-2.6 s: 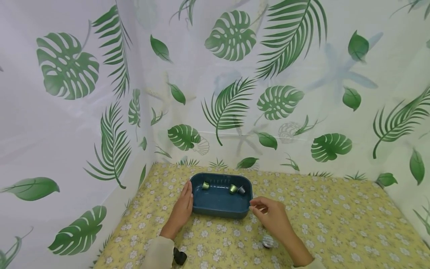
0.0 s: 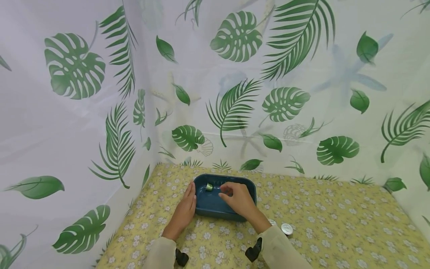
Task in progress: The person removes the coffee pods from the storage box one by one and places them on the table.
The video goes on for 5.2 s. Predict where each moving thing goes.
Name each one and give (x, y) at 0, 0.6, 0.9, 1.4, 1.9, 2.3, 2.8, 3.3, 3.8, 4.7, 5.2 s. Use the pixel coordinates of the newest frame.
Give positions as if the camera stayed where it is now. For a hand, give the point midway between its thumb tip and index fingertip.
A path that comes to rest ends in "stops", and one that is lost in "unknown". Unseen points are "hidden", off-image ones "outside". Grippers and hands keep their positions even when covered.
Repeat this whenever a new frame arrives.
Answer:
right hand: (225, 187) (222, 183) (220, 182) (218, 182) (216, 182) (215, 182) (214, 183) (212, 184) (213, 186) (216, 187) (217, 187)

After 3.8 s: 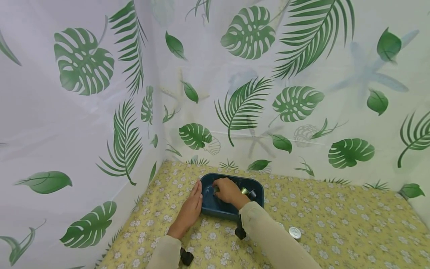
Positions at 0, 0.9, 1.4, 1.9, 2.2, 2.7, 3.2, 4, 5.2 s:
green coffee pod: (216, 189) (218, 192) (220, 191) (222, 190) (225, 190) (227, 192) (230, 192) (235, 194) (240, 197)
right hand: (220, 186) (222, 187) (223, 186) (225, 185) (227, 186) (231, 187) (234, 188) (239, 190) (245, 192)

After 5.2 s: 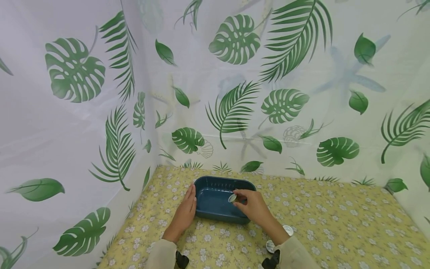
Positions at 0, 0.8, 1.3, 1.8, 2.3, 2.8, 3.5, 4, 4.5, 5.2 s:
green coffee pod: (233, 198) (238, 201) (241, 204) (244, 209) (249, 212) (255, 216) (264, 220) (269, 224) (273, 228) (280, 235)
right hand: (238, 193) (243, 197) (245, 199) (249, 203) (253, 205) (257, 208) (267, 211) (271, 215) (275, 219) (282, 227)

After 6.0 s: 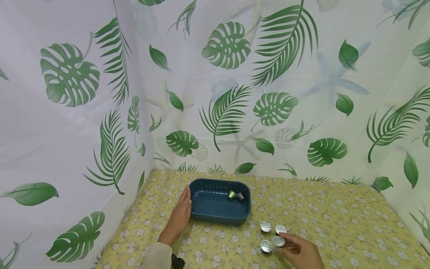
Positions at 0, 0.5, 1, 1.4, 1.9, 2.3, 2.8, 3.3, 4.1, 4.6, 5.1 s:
green coffee pod: (279, 241) (282, 246) (281, 249) stops
right hand: (280, 233) (281, 238) (281, 240) (281, 241) (280, 241) (280, 242) (280, 242) (284, 242) (288, 235) (280, 226) (270, 216)

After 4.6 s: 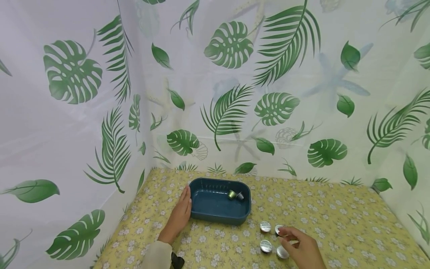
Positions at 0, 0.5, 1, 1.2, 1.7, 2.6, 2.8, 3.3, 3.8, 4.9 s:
right hand: (280, 226) (270, 216) (261, 211) (258, 209) (250, 205) (241, 199) (240, 198) (237, 195) (234, 191) (234, 189)

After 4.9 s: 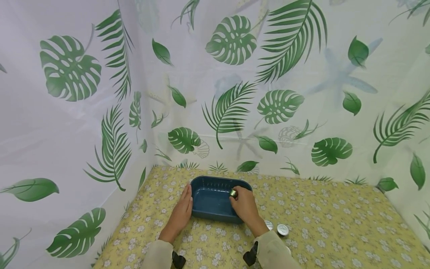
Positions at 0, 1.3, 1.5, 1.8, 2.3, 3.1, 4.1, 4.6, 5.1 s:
green coffee pod: (233, 193) (231, 191) (230, 191) (227, 192) (228, 191) (226, 193) (224, 194) (224, 190) (226, 190)

